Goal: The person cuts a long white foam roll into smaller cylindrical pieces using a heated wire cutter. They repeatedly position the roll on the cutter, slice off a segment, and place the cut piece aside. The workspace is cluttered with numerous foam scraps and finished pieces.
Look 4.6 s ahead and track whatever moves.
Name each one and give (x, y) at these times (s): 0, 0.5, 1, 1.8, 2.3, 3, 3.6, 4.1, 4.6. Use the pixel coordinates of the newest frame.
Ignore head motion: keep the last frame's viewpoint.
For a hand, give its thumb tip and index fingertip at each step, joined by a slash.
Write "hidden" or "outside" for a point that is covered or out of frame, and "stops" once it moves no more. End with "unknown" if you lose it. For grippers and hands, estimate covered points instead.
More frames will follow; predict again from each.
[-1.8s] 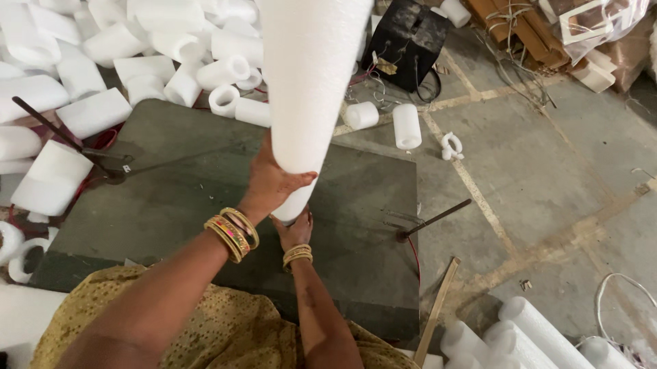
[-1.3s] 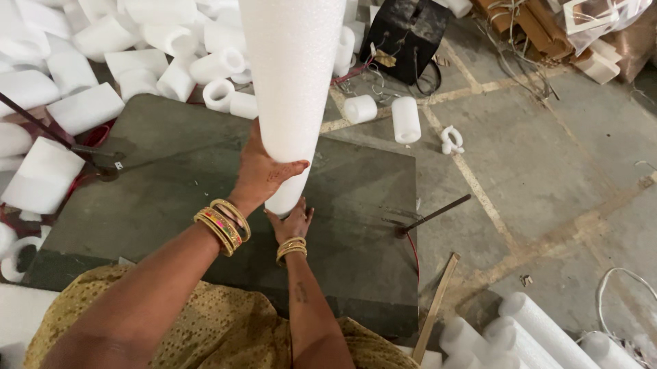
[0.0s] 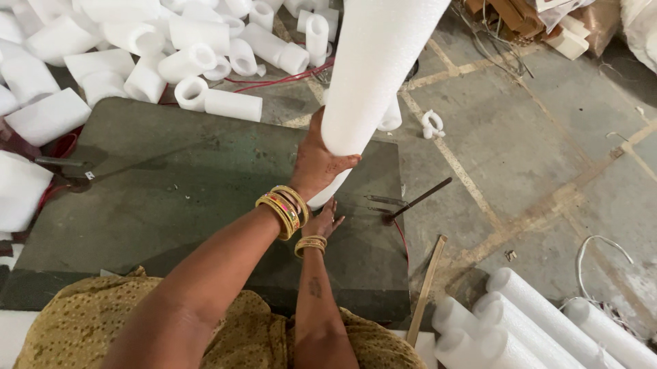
long white foam roll: (370, 87) (361, 92) (330, 85) (10, 28) outside outside outside outside (67, 113)
short white foam tube piece: hidden hidden hidden hidden hidden (249, 234) (141, 44) hidden hidden
left hand: (359, 159)/(331, 105) (356, 157)/(328, 102) (331, 152)/(298, 100) (143, 83)/(105, 45) outside/(27, 246) outside outside (88, 303)/(86, 285) (110, 274)/(89, 197)
right hand: (307, 203)/(334, 194) (297, 215)/(324, 202) (287, 216)/(306, 201) (270, 223)/(275, 215) (220, 247)/(204, 198) (239, 254)/(283, 195) (232, 116)/(233, 50) (140, 316)/(139, 228) (225, 284)/(250, 230)

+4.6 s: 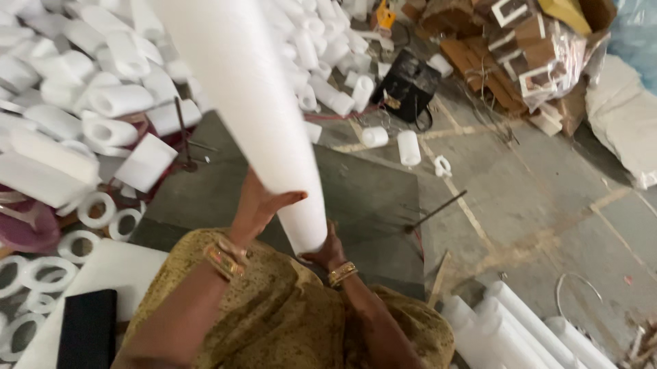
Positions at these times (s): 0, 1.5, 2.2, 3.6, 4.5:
long white foam roll: (255, 113) (389, 120) (359, 105) (354, 110) (378, 117)
left hand: (303, 194)/(283, 157) (378, 173)/(365, 132) (353, 153)/(337, 115) (365, 145)/(346, 109) (383, 151)/(366, 117)
right hand: (297, 252)/(318, 216) (322, 215)/(344, 210) (298, 203)/(326, 197) (302, 200)/(332, 197) (318, 202)/(347, 202)

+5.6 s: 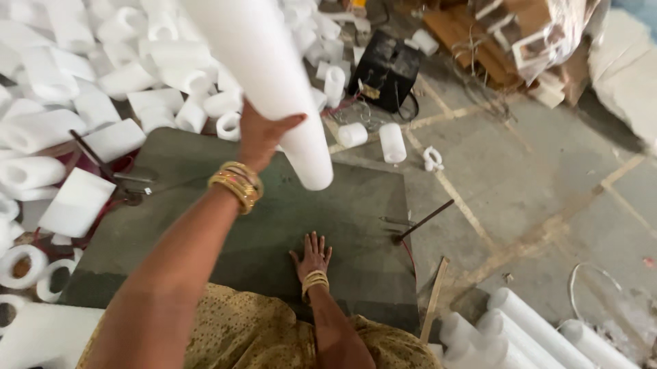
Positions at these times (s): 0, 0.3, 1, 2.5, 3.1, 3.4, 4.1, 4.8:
long white foam roll: (265, 77) (79, 130) outside outside (354, 125) (374, 142) (374, 128) (324, 125)
left hand: (302, 116)/(273, 82) (118, 136)/(124, 121) (25, 262)/(66, 248) (161, 313)/(167, 257) (316, 273)/(288, 204) (336, 266)/(317, 199) (346, 218)/(330, 159) (326, 190)/(300, 137)
right hand: (290, 252)/(308, 234) (308, 219)/(353, 197) (272, 262)/(309, 205) (230, 317)/(239, 253) (278, 282)/(311, 260) (288, 272)/(320, 256) (295, 244)/(323, 234) (281, 231)/(303, 221)

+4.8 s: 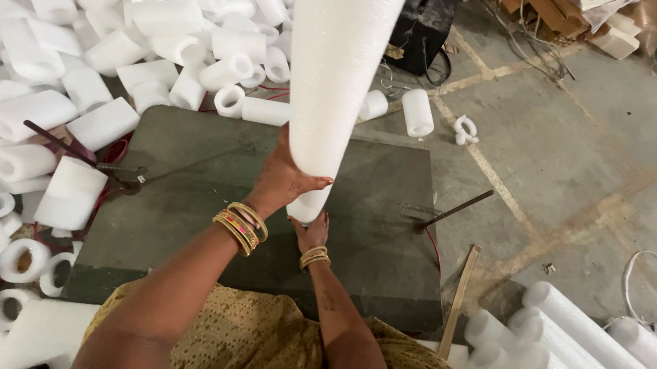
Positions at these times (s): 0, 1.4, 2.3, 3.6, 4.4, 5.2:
long white foam roll: (332, 97) (324, 95) (335, 99) (310, 99) (86, 78) outside
left hand: (331, 182)/(298, 116) (346, 159)/(311, 105) (355, 158)/(320, 106) (332, 153)/(289, 99) (178, 111)/(147, 85) outside/(35, 271)
right hand: (290, 217)/(313, 205) (301, 206)/(326, 192) (310, 212)/(334, 201) (295, 219)/(316, 200) (293, 219)/(303, 215) (254, 281)/(273, 213)

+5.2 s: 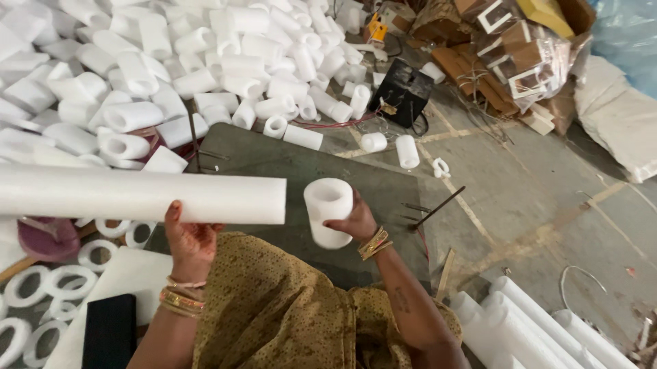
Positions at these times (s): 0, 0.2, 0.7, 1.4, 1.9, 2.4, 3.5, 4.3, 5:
long white foam roll: (142, 196) (143, 207) (113, 205) (180, 112) (363, 125) (419, 119) (403, 79) (378, 103) (417, 111)
short white foam tube piece: (330, 212) (333, 222) (331, 95) hidden hidden hidden hidden hidden hidden
left hand: (175, 205)/(193, 197) (173, 214)/(188, 208) (175, 209)/(189, 208) (291, 236)/(278, 204) (351, 207)/(334, 149) (384, 199)/(377, 144) (359, 149)/(348, 103) (369, 140)/(358, 98) (403, 148)/(393, 106)
right hand: (323, 224)/(334, 185) (343, 218)/(355, 184) (379, 131)/(390, 114) (289, 261)/(296, 210) (298, 250)/(314, 226) (317, 237)/(339, 223) (299, 201)/(323, 194) (306, 202)/(329, 194) (335, 206)/(357, 202)

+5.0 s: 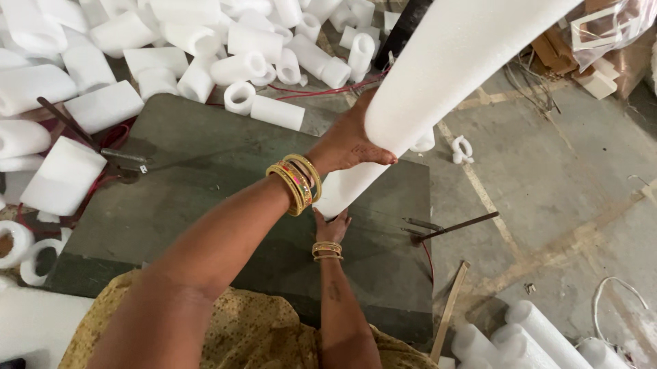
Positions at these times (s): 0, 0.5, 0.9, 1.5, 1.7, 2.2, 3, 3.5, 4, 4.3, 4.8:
long white foam roll: (431, 87) (422, 89) (406, 82) (392, 74) (405, 44) (372, 17) (37, 236) outside outside outside (137, 175)
short white foam tube piece: hidden hidden hidden hidden hidden hidden hidden (277, 281) (135, 29) hidden hidden
left hand: (397, 166)/(389, 86) (401, 164)/(388, 80) (383, 158)/(367, 74) (368, 154)/(349, 71) (366, 154)/(348, 68) (349, 142)/(320, 49) (14, 261)/(44, 230) outside outside (9, 309)/outside (101, 291)/(15, 167)
right hand: (314, 208)/(344, 201) (315, 218)/(343, 211) (305, 223)/(330, 209) (295, 227)/(316, 208) (295, 226)/(313, 205) (295, 232)/(307, 207) (275, 257)/(277, 197) (283, 294)/(316, 217) (240, 148)/(290, 35) (180, 294)/(153, 207) (232, 296)/(261, 233)

